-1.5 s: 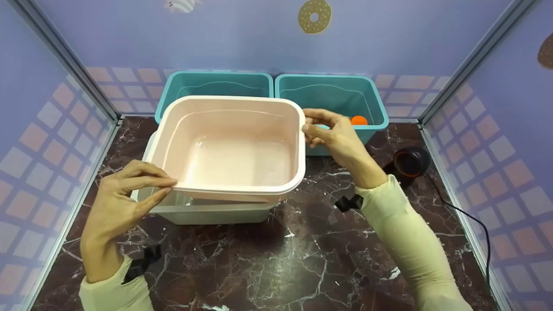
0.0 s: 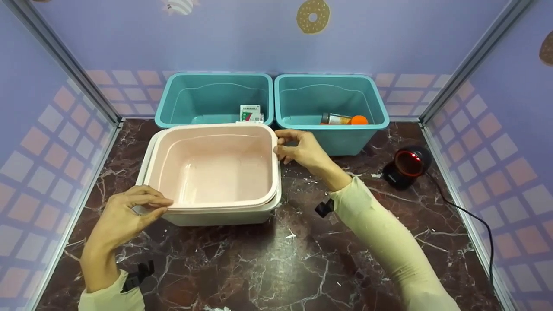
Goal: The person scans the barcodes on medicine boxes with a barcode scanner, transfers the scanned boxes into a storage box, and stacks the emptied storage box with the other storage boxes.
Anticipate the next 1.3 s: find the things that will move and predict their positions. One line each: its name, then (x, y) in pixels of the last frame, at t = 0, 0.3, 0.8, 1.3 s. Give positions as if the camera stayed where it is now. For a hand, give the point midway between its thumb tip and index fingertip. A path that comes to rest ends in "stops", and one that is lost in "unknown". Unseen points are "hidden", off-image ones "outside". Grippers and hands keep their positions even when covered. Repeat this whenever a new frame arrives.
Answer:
left hand: (167, 205) (168, 205) (170, 206) (176, 194)

